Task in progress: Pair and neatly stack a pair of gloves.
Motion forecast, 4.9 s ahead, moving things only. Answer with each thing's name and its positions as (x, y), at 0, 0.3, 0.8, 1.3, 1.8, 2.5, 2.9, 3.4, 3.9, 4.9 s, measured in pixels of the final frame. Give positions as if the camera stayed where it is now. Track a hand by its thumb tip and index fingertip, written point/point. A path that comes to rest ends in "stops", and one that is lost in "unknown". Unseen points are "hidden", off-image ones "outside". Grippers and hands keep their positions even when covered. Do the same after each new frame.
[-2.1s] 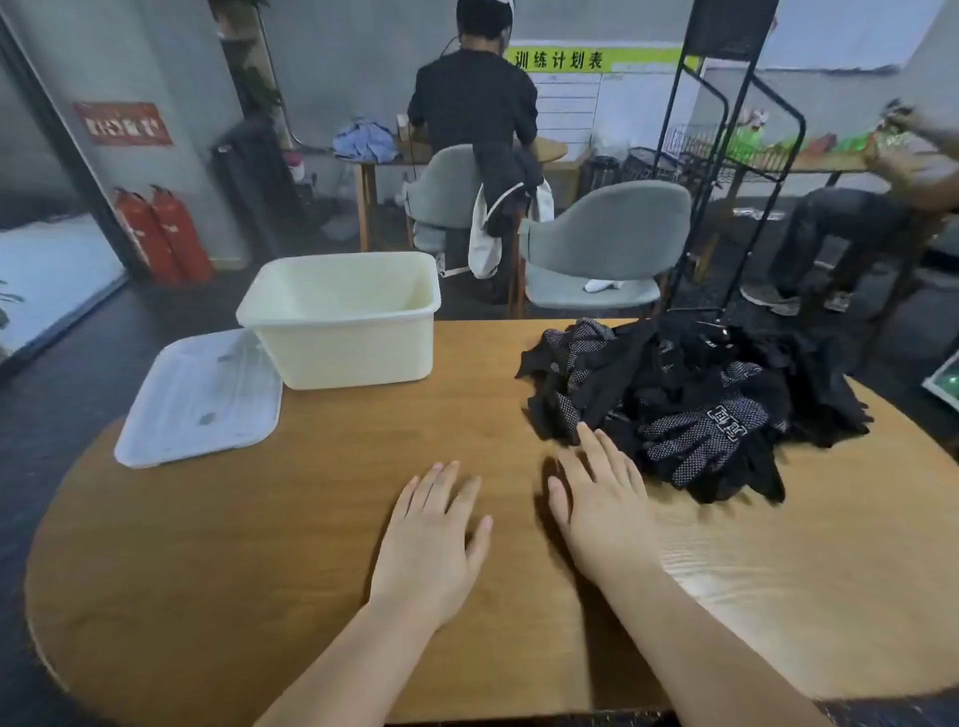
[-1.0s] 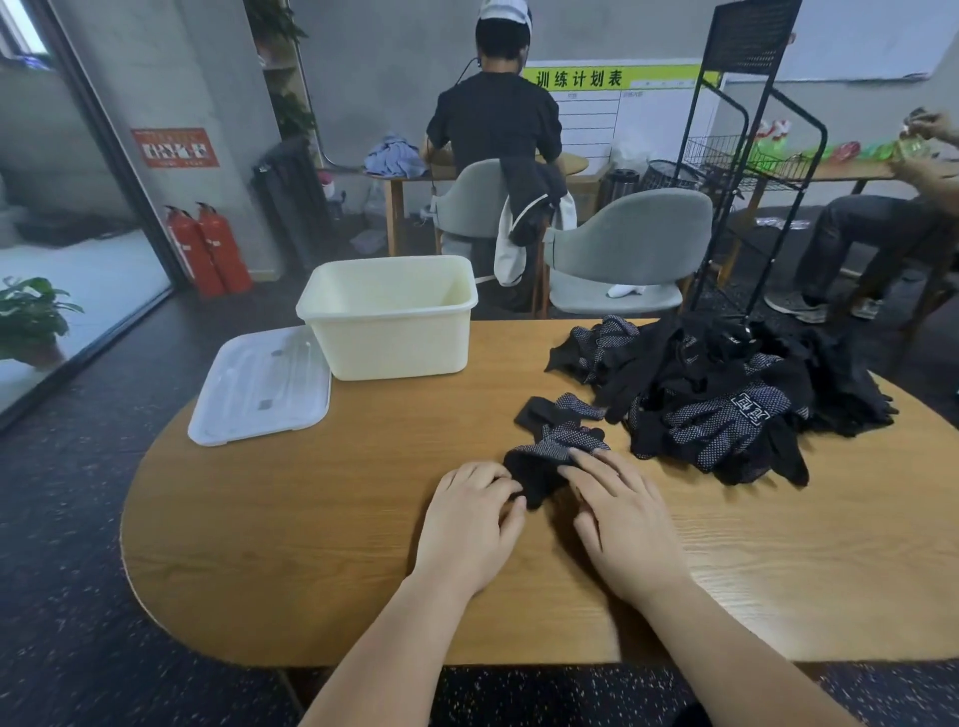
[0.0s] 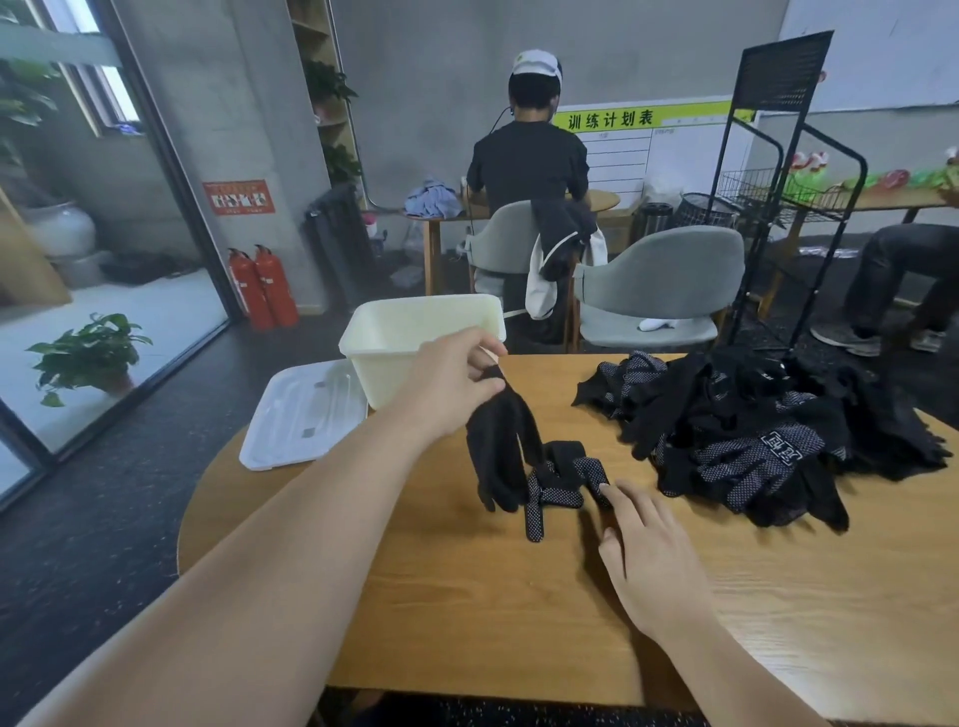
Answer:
black dotted work glove: (502, 442) (501, 429) (477, 486) stops
black dotted work glove: (563, 480) (563, 480) (563, 480) (574, 522) (573, 532) (595, 408) (571, 496) (593, 504) stops
left hand: (500, 383)/(503, 356) (502, 438)/(512, 421) (513, 536)/(504, 512) (510, 539)/(507, 516) (508, 536)/(507, 517) (509, 537)/(509, 518) (511, 540)/(508, 515) (529, 551)/(522, 499) (538, 566)/(528, 509) (560, 566)/(554, 516)
right hand: (611, 530)/(609, 487) (609, 529)/(607, 492) (596, 533)/(592, 510) (637, 527)/(618, 495) (630, 514)/(625, 505) (613, 372)/(607, 357) (563, 547)/(575, 549) (553, 545)/(559, 502) (560, 552)/(561, 504) (626, 519)/(634, 495)

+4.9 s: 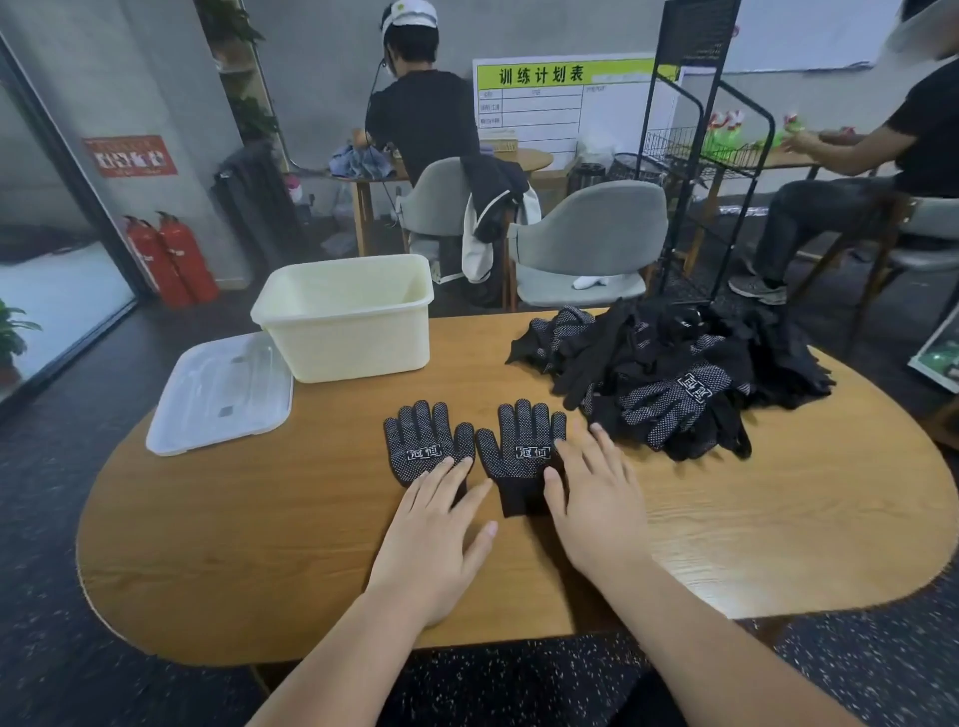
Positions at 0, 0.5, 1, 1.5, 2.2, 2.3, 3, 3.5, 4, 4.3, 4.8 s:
black dotted work glove: (524, 454) (524, 454) (524, 454) (524, 454) (524, 454) (524, 454) (524, 454) (472, 463) (471, 460) (486, 391) (486, 391)
black dotted work glove: hidden (605, 419) (605, 419) (604, 449) (554, 360) (543, 345) (521, 441) (551, 444) (539, 453) (540, 429) (473, 414)
left hand: (492, 516)/(487, 470) (492, 515)/(486, 470) (490, 515)/(481, 469) (486, 515)/(477, 473) (481, 510)/(470, 473) (480, 509)/(469, 472) (491, 523)/(493, 481) (481, 513)/(474, 484) (481, 514)/(475, 495) (487, 515)/(479, 482) (445, 501)/(445, 488)
right hand: (555, 466)/(563, 443) (586, 462)/(605, 447) (592, 463)/(602, 435) (574, 488)/(579, 465) (600, 313)/(592, 312) (616, 316)/(611, 312) (568, 510)/(554, 478) (579, 502)/(587, 486) (556, 519)/(546, 498) (571, 430)/(558, 423) (493, 454)/(480, 449)

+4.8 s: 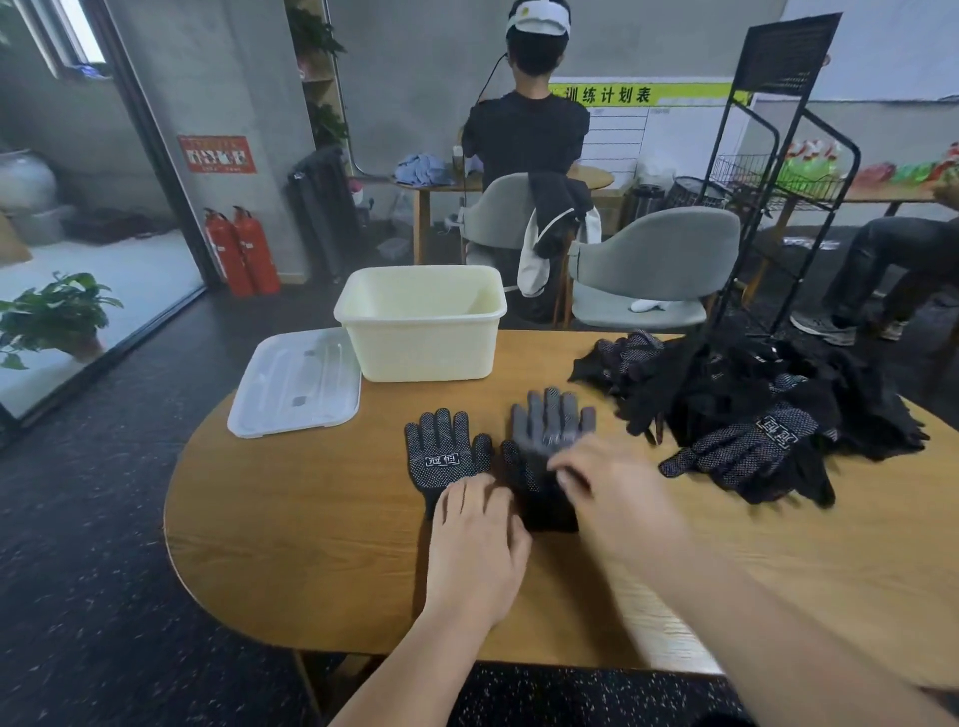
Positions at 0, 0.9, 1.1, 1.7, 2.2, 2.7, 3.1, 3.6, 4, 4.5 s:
black dotted work glove: (444, 457) (444, 457) (444, 457) (444, 457) (444, 457) (493, 524) (484, 538) (536, 548) (563, 556) (646, 482)
black dotted work glove: (550, 432) (551, 412) (551, 408) (542, 417) (569, 493) (589, 510) (600, 513) stops
left hand: (514, 515)/(511, 501) (515, 519)/(515, 513) (516, 518)/(515, 512) (516, 519)/(514, 512) (513, 516)/(513, 514) (519, 570)/(531, 569) (492, 566)/(492, 563) (549, 547)/(561, 542) (528, 538)/(524, 505) (561, 566)/(545, 516)
right hand: (567, 473)/(553, 467) (559, 493)/(563, 461) (556, 481)/(556, 445) (575, 443)/(571, 411) (585, 558)/(591, 565) (579, 563)/(566, 521) (589, 566)/(573, 538) (574, 583)/(579, 562) (591, 544)/(588, 538) (638, 394)/(627, 379)

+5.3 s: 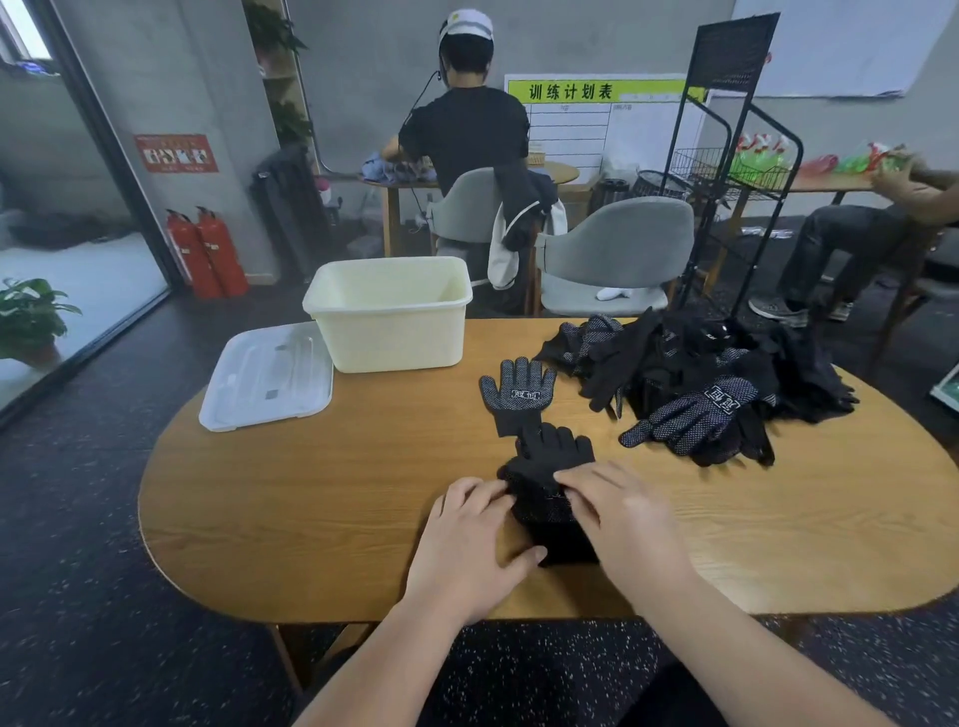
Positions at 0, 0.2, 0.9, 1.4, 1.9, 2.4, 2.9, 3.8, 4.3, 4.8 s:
black dotted work glove: (548, 472) (551, 484) (546, 482) (531, 496) (531, 496) (531, 496) (529, 500) (535, 499) (532, 495) (530, 483)
black dotted work glove: (563, 543) hidden hidden hidden hidden hidden (529, 506) (536, 503) (532, 499) (530, 486)
left hand: (544, 539)/(514, 486) (539, 542)/(509, 483) (541, 538)/(523, 487) (518, 517)/(503, 479) (505, 510)/(499, 488) (522, 521)/(510, 486) (496, 513)/(504, 492) (509, 511)/(507, 482) (506, 517)/(512, 507) (530, 535)/(532, 505)
right hand: (580, 498)/(565, 477) (574, 569)/(553, 545) (558, 506)/(548, 486) (516, 479)/(523, 437) (546, 510)/(545, 476) (551, 522)/(554, 484) (546, 563)/(544, 536) (564, 513)/(565, 506) (566, 497)/(569, 471) (567, 507)/(555, 475)

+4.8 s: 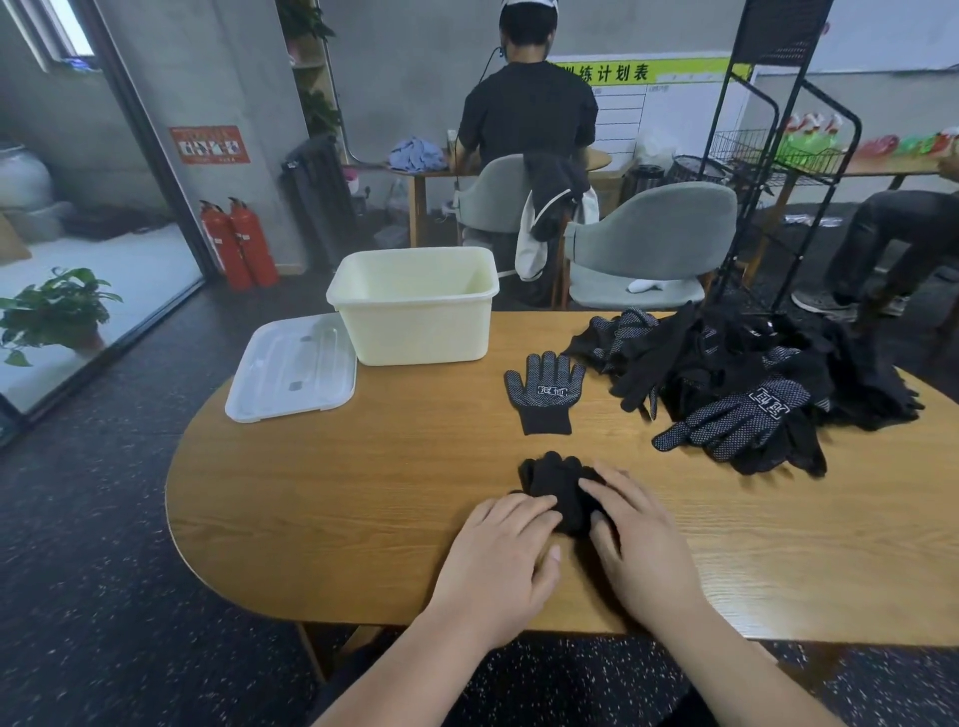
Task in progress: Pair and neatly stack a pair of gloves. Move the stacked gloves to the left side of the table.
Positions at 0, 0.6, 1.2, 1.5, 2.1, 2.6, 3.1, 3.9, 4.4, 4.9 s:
black dotted work glove: (557, 489) (520, 477) (420, 446) (392, 416) (372, 388) stops
black dotted work glove: (545, 393) (545, 393) (545, 393) (545, 393) (545, 393) (545, 393) (545, 393) (545, 393) (545, 393) (519, 433)
black dotted work glove: (557, 492) (520, 479) (422, 450) (393, 418) (373, 390) stops
black dotted work glove: (748, 414) (748, 414) (748, 414) (748, 414) (748, 414) (748, 414) (748, 414) (736, 417) (655, 466) (610, 481)
left hand: (556, 543)/(558, 510) (542, 519)/(531, 481) (450, 492)/(433, 445) (411, 460)/(400, 421) (392, 426)/(376, 393) (500, 441)/(492, 399) (561, 471)/(552, 428) (556, 506)/(549, 456) (545, 501)/(535, 469) (535, 498)/(527, 474)
right hand: (595, 514)/(583, 479) (580, 511)/(578, 480) (529, 491)/(530, 468) (530, 497)/(532, 477) (525, 494)/(529, 473) (549, 488)/(543, 468) (599, 471)/(599, 443) (740, 451)/(754, 425) (687, 502)/(680, 476) (660, 547)/(635, 504)

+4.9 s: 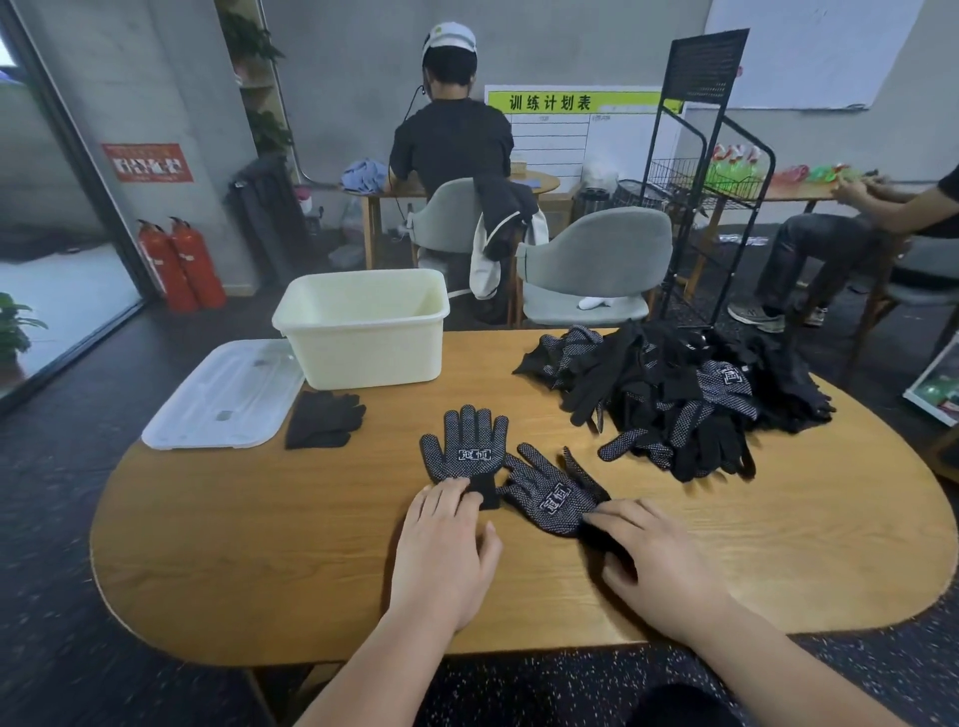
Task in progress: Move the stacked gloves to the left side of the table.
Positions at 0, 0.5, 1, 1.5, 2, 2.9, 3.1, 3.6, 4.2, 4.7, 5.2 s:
black dotted work glove: (468, 454) (457, 460) (452, 467) (460, 483) (460, 483) (460, 483) (460, 483) (460, 483) (460, 483) (481, 511) (492, 547)
black dotted work glove: (559, 496) (561, 457) (558, 468) (546, 475) (546, 475) (546, 475) (546, 475) (547, 483) (555, 479) (535, 466) (466, 475)
left hand: (488, 518)/(480, 493) (483, 516)/(475, 493) (495, 518)/(480, 480) (507, 523)/(495, 471) (506, 533)/(493, 480) (443, 526)/(445, 506) (448, 528)/(446, 506) (450, 528)/(445, 498) (455, 532)/(446, 496) (469, 552)/(464, 511) (479, 549)/(458, 500)
right hand: (609, 557)/(584, 517) (576, 407)/(571, 383) (523, 528)/(532, 515) (518, 518)/(520, 469) (518, 541)/(525, 485) (564, 521)/(592, 526) (557, 524)/(579, 529) (576, 517)/(599, 518) (605, 487)/(603, 469) (560, 384)/(531, 359) (507, 500)/(474, 487)

